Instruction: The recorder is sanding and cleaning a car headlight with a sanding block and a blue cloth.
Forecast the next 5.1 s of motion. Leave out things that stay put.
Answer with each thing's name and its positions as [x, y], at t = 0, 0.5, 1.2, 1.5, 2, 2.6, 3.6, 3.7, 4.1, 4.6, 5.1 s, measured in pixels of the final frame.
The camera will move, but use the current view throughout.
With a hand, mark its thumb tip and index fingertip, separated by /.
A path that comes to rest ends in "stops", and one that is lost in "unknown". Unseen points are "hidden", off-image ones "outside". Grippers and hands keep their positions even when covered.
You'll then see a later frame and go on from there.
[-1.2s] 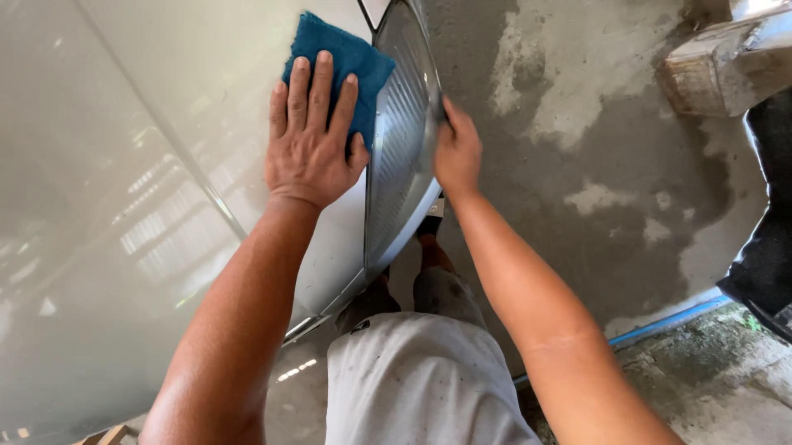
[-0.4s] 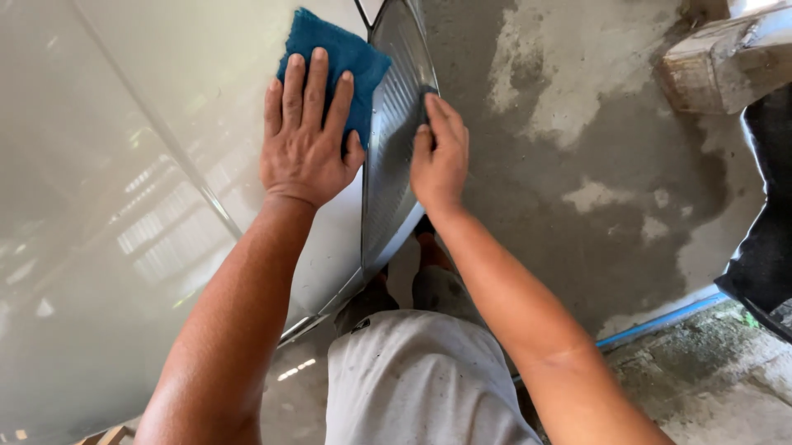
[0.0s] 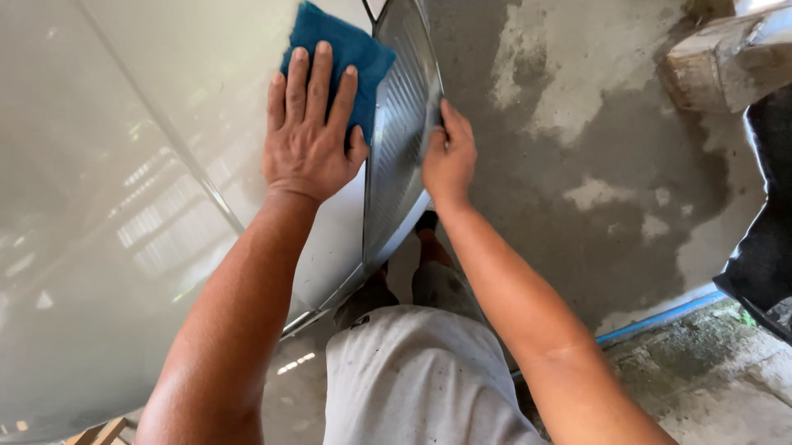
dark sanding block: [437, 116] [435, 114] [436, 115] [437, 116] [442, 106] [438, 77] [449, 124] [449, 119] [448, 89] [450, 105] [456, 142]
right hand: [442, 138]/[444, 112] [437, 131]/[441, 101] [430, 135]/[433, 104] [444, 129]/[446, 103] [443, 126]/[442, 102] [443, 92]/[441, 62] [451, 125]/[446, 101] [454, 122]/[457, 93] [453, 97]/[444, 70] [453, 101]/[444, 72] [456, 129]/[447, 104]

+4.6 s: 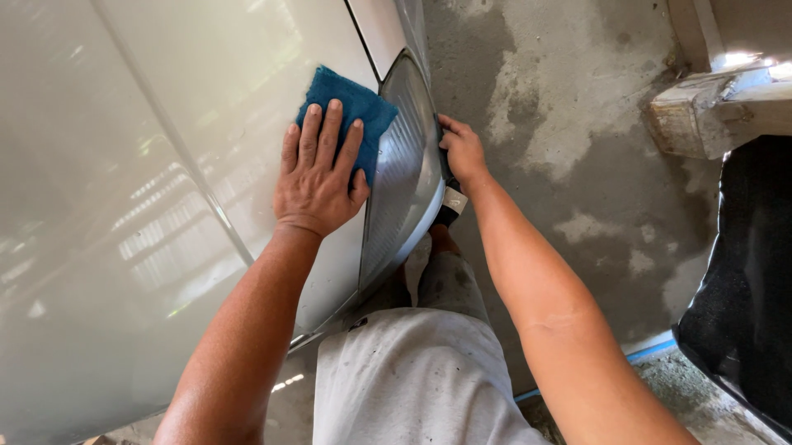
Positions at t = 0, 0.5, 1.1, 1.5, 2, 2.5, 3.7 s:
blue cloth: [349, 117] [348, 116] [347, 115] [346, 112] [347, 113] [348, 113] [400, 187]
dark sanding block: [443, 146] [448, 178] [443, 189] [408, 105] [407, 79] [403, 80] [436, 185]
left hand: [359, 174]/[356, 123] [359, 173]/[356, 122] [359, 172]/[356, 121] [358, 171]/[355, 119] [359, 173]/[355, 119] [359, 171]/[358, 118] [401, 209]/[403, 189]
right hand: [445, 143]/[438, 116] [448, 167]/[441, 143] [445, 176]/[441, 157] [415, 126]/[409, 86] [417, 99]/[414, 55] [411, 116]/[407, 68] [444, 185]/[433, 159]

